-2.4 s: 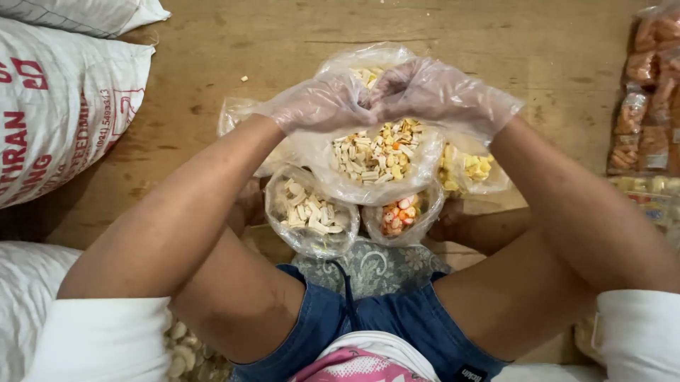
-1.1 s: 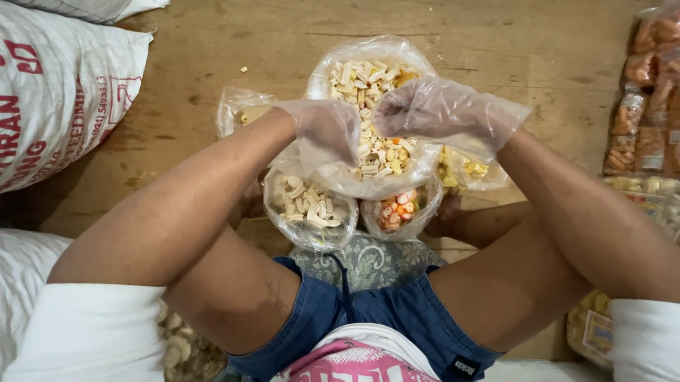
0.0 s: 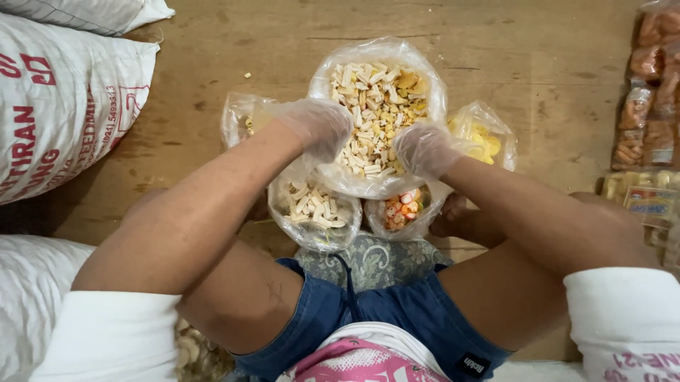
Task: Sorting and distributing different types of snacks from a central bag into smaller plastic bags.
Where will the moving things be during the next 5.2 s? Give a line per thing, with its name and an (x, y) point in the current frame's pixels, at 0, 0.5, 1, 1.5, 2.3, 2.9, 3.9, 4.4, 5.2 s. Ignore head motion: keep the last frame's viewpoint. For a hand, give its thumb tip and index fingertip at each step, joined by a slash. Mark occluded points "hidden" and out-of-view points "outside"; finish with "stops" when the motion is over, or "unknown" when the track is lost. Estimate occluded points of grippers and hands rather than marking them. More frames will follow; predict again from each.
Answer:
left hand: (324, 146)/(317, 147) (325, 146)/(320, 149) (333, 148)/(325, 148) (342, 149)/(334, 150) (323, 168)/(325, 159) (317, 158)/(322, 156) (318, 130)/(312, 138) (329, 136)/(318, 134) (326, 110)/(325, 115)
right hand: (403, 140)/(413, 139) (413, 142)/(412, 143) (403, 135)/(408, 150) (415, 139)/(416, 145) (382, 132)/(387, 140) (383, 159)/(395, 152) (404, 110)/(409, 117) (390, 131)/(400, 135) (393, 122)/(395, 127)

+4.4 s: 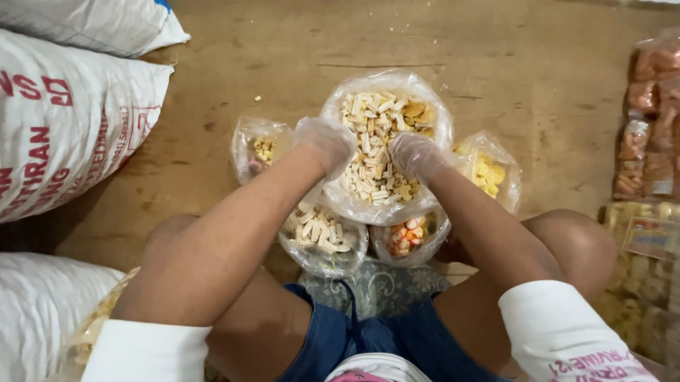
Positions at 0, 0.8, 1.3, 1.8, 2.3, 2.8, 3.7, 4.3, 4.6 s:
handful of small yellow snack pieces: hidden (349, 128) (351, 117) (286, 150) hidden hidden hidden hidden hidden
left hand: (342, 156)/(331, 153) (340, 131)/(338, 136) (350, 111)/(345, 116) (286, 129)/(284, 126) (339, 136)/(338, 135) (338, 118)/(337, 129) (311, 125)/(313, 127) (318, 139)/(320, 125) (334, 129)/(332, 129)
right hand: (399, 150)/(408, 154) (402, 142)/(404, 147) (351, 112)/(348, 126) (398, 112)/(398, 108) (399, 116)/(406, 121) (400, 104)/(404, 109) (409, 108)/(401, 114) (418, 158)/(434, 159) (413, 159)/(423, 169)

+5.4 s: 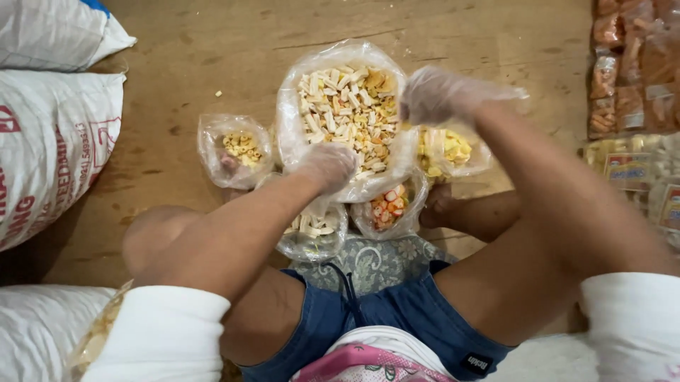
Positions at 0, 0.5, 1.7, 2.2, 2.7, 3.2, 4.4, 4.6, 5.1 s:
left hand: (340, 166)/(338, 175) (346, 164)/(342, 175) (328, 138)/(330, 142) (267, 133)/(269, 121) (254, 133)/(253, 123) (263, 132)/(258, 124) (304, 140)/(303, 133) (290, 176)/(293, 158) (273, 216)/(271, 192)
right hand: (410, 108)/(424, 120) (488, 123)/(480, 120) (412, 125)/(414, 108) (384, 114)/(387, 117) (363, 111)/(367, 109) (369, 116)/(367, 109) (343, 110)/(338, 110) (358, 116)/(352, 115) (356, 165)/(347, 167)

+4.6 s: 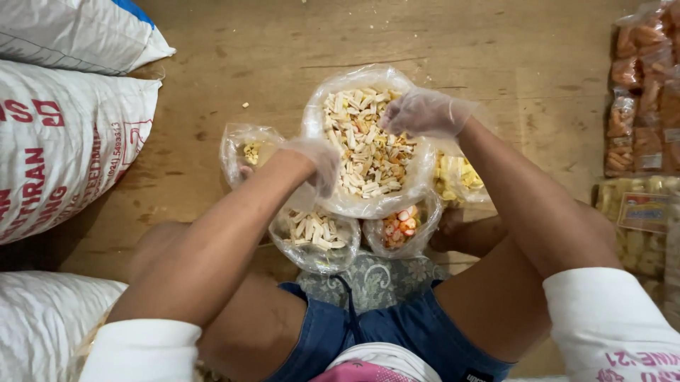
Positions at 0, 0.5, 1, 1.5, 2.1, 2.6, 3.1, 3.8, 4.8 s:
handful of yellow chips: hidden hidden hidden hidden hidden hidden hidden (400, 114) (468, 139)
left hand: (320, 183)/(322, 166) (300, 220)/(297, 198) (320, 198)/(321, 173) (331, 177)/(328, 173) (317, 204)/(318, 191) (326, 181)/(324, 175) (323, 178)/(314, 185) (327, 184)/(322, 182) (354, 155)/(352, 157)
right hand: (388, 131)/(382, 130) (379, 178)/(369, 180) (363, 174)/(356, 175) (359, 156)/(355, 157) (401, 151)/(402, 146) (348, 166)/(350, 158) (342, 174)/(339, 160) (403, 115)/(412, 120) (463, 139)/(476, 141)

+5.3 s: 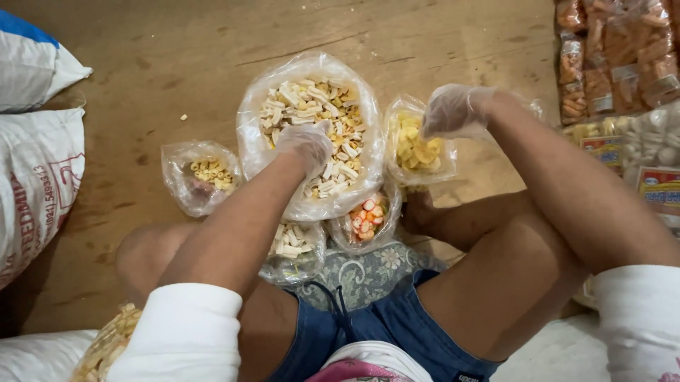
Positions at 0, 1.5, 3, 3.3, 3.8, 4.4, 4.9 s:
left hand: (322, 142)/(320, 139) (327, 136)/(322, 143) (270, 161)/(267, 154) (288, 174)/(282, 166) (307, 164)/(304, 163) stops
right hand: (432, 140)/(441, 134) (427, 141)/(435, 135) (349, 148)/(361, 147) (351, 143)/(368, 147) (380, 151)/(385, 145) (431, 129)/(434, 127) (391, 136)/(388, 133)

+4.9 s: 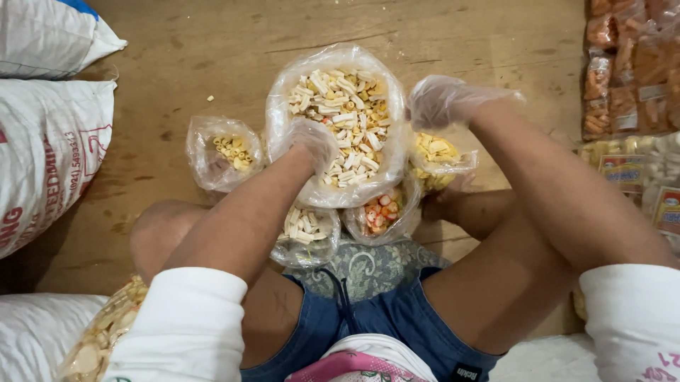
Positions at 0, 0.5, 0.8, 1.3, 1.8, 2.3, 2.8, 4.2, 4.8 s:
left hand: (329, 146)/(323, 147) (318, 162)/(314, 150) (318, 154)/(319, 153) (334, 148)/(334, 142) (332, 154)/(333, 141) (314, 150)/(315, 142) (316, 156)/(313, 143) (220, 131)/(215, 138) (204, 139)/(197, 136)
right hand: (415, 128)/(412, 126) (395, 123)/(391, 122) (378, 121)/(379, 116) (370, 136)/(379, 120) (419, 126)/(433, 121) (388, 144)/(389, 140) (369, 153)/(373, 158) (308, 103)/(311, 107) (352, 134)/(361, 133)

